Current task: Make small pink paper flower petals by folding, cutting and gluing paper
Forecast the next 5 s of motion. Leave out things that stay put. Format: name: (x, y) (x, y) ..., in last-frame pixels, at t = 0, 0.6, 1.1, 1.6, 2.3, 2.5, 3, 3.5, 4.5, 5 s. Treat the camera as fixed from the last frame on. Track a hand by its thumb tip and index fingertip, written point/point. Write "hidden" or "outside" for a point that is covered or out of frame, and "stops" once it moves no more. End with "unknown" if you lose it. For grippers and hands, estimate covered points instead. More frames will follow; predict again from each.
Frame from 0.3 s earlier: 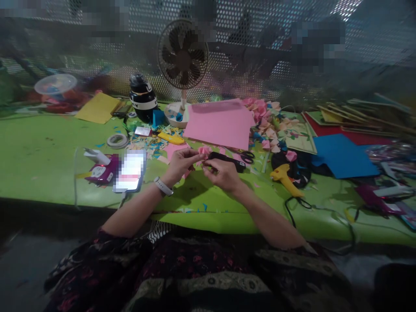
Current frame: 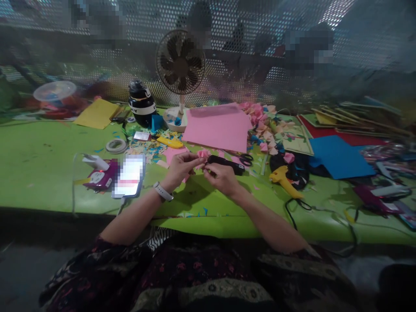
small pink paper flower: (203, 156) (204, 155) (204, 157) (201, 157) (167, 154) (173, 155) (207, 155) stops
thin needle tool with blue handle: hidden hidden hidden hidden hidden (199, 146) (222, 148) (236, 146) (214, 155) hidden
left hand: (207, 159)/(202, 160) (208, 160)/(203, 161) (207, 160)/(203, 160) (196, 158)/(189, 160) (166, 152)/(168, 150) (172, 151)/(173, 149) (209, 154)/(208, 152) (212, 162)/(211, 161) (208, 161)/(207, 158) (210, 160)/(207, 159)
right hand: (204, 170)/(201, 172) (204, 169)/(201, 171) (203, 168)/(201, 170) (205, 156)/(206, 158) (192, 155)/(189, 151) (197, 150)/(196, 149) (213, 152)/(216, 157) (218, 149)/(220, 151) (211, 157)/(212, 167) (212, 157)/(214, 170)

